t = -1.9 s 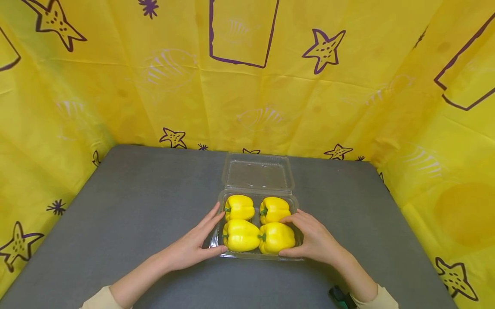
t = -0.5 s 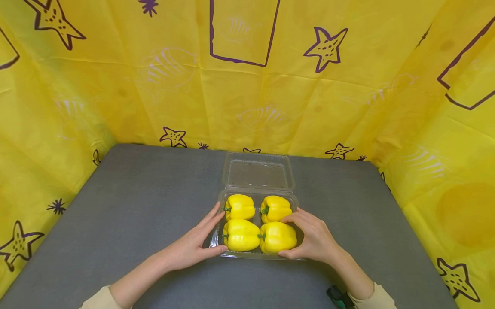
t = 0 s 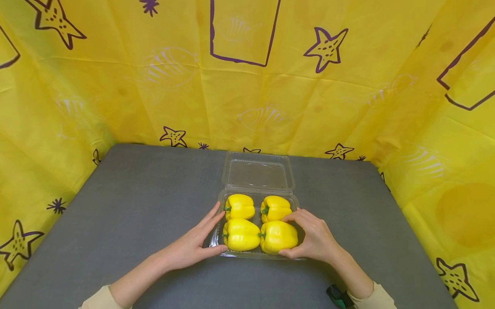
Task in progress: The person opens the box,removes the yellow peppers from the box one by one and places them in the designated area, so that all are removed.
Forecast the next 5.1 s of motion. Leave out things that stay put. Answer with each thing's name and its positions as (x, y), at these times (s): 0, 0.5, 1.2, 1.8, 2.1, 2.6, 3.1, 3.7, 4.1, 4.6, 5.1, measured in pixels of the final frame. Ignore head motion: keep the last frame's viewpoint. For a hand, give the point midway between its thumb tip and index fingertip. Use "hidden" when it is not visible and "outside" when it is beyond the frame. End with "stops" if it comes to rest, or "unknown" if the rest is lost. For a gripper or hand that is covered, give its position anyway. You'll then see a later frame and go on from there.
yellow bell pepper: (279, 237) (280, 237) (281, 234) (285, 227) (288, 223) (293, 217) (298, 211) (306, 204) (312, 202) stops
right hand: (279, 240) (281, 239) (284, 235) (290, 229) (292, 226) (298, 219) (304, 212) (312, 204) (318, 202) (323, 200) (323, 200)

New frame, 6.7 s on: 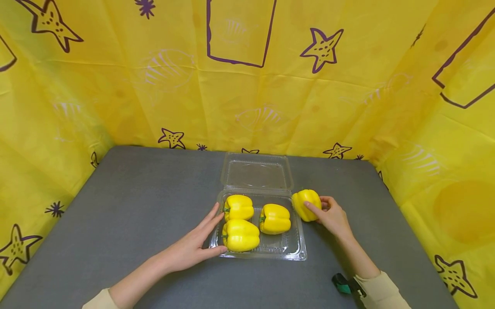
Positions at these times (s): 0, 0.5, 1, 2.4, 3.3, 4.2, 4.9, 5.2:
right hand: (311, 202) (310, 204) (309, 206) (311, 205) (312, 201) (285, 219) (279, 222) (277, 222)

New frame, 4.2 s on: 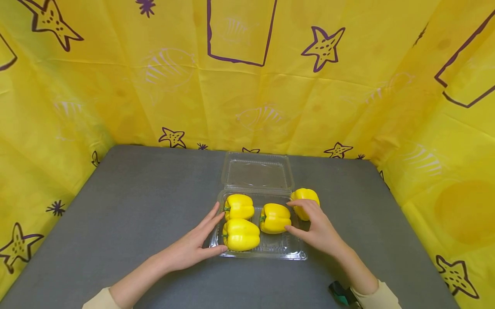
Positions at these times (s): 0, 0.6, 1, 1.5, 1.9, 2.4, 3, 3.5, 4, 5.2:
yellow bell pepper: (275, 218) (275, 218) (275, 218) (275, 219) (275, 219) (275, 219) (277, 220) (278, 217) (280, 215) (300, 203)
right hand: (286, 219) (280, 222) (278, 221) (276, 221) (275, 221) (275, 223) (276, 223) (278, 221) (280, 219) (303, 207)

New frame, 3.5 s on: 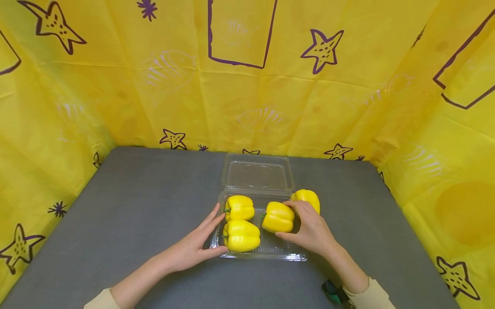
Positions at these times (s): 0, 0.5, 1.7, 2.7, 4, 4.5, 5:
yellow bell pepper: (278, 218) (280, 216) (300, 204) (318, 200) (334, 200) stops
right hand: (278, 221) (280, 220) (303, 207) (321, 203) (339, 202) stops

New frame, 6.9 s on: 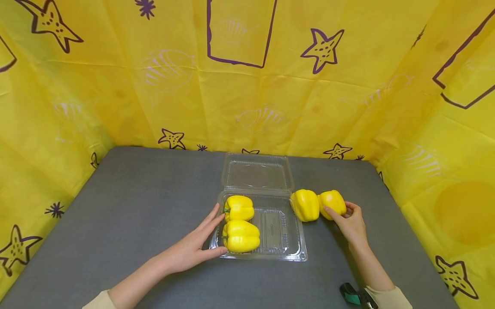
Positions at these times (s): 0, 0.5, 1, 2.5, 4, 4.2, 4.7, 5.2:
right hand: (336, 207) (336, 207) (336, 207) (342, 197) (286, 209) (278, 212) (266, 220) (258, 226)

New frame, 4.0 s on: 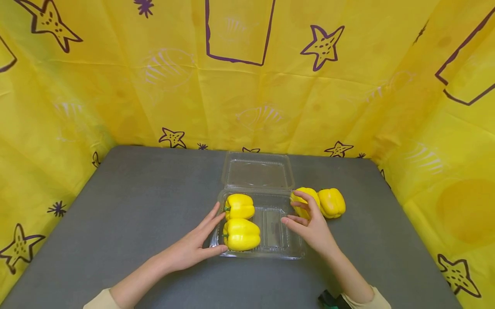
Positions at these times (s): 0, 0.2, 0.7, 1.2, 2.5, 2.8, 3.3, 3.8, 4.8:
right hand: (286, 208) (278, 211) (266, 218) (258, 224) (244, 236) stops

